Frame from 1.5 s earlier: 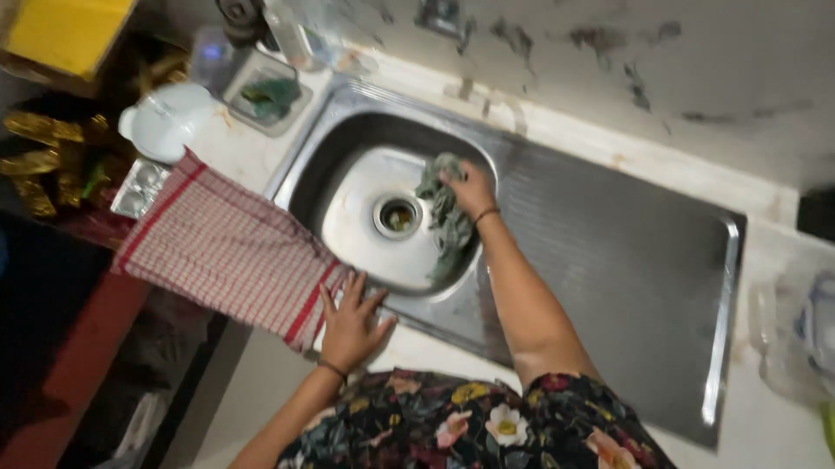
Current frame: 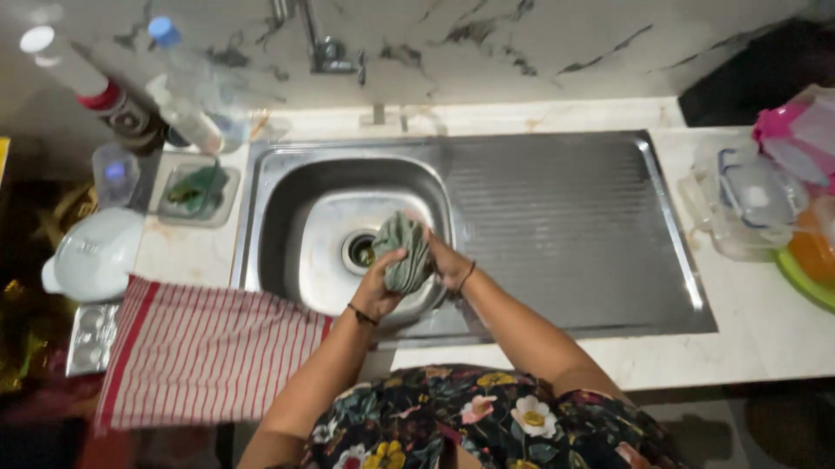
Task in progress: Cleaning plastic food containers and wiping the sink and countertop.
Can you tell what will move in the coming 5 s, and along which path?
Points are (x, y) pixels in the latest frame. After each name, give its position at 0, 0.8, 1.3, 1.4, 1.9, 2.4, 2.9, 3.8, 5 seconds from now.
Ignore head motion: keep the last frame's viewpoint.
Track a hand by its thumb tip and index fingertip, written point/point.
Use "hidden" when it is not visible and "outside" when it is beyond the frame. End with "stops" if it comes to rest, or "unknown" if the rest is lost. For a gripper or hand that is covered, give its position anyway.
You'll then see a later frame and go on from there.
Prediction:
gray-green cleaning cloth: (403, 250) (406, 267) (418, 264) (416, 254) (392, 246) (406, 244) (390, 226) (399, 226) (608, 201)
left hand: (407, 255)/(418, 248) (423, 279)/(419, 277) (422, 258)/(432, 257) (427, 256)/(433, 247) (414, 243)/(408, 242) (411, 255)/(425, 260) (415, 243)/(412, 242) (395, 236)/(388, 225) (395, 280)/(386, 269)
right hand: (428, 228)/(403, 220) (391, 245)/(396, 241) (418, 212)/(416, 231) (412, 192)/(416, 218) (372, 218)/(375, 216) (435, 210)/(384, 206) (363, 202)/(370, 211) (418, 222)/(424, 202) (576, 204)/(603, 176)

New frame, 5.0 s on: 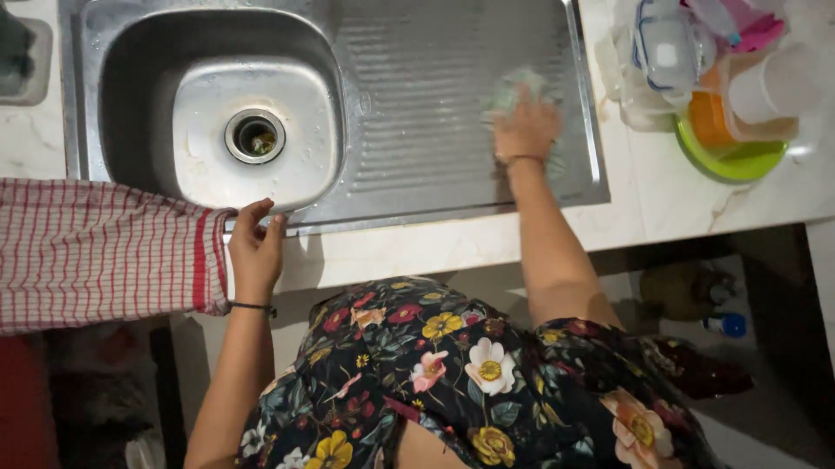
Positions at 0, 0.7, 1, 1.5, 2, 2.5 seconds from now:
gray-green cleaning cloth: (524, 115) (571, 43) (440, 37) outside outside outside
left hand: (278, 218)/(267, 204) (302, 228)/(284, 217) (310, 231)/(293, 223) (311, 238)/(297, 233) (315, 248)/(297, 237) (320, 241)/(303, 233)
right hand: (491, 118)/(521, 83) (541, 40)/(571, 10) (412, 44)/(415, 16) outside outside outside

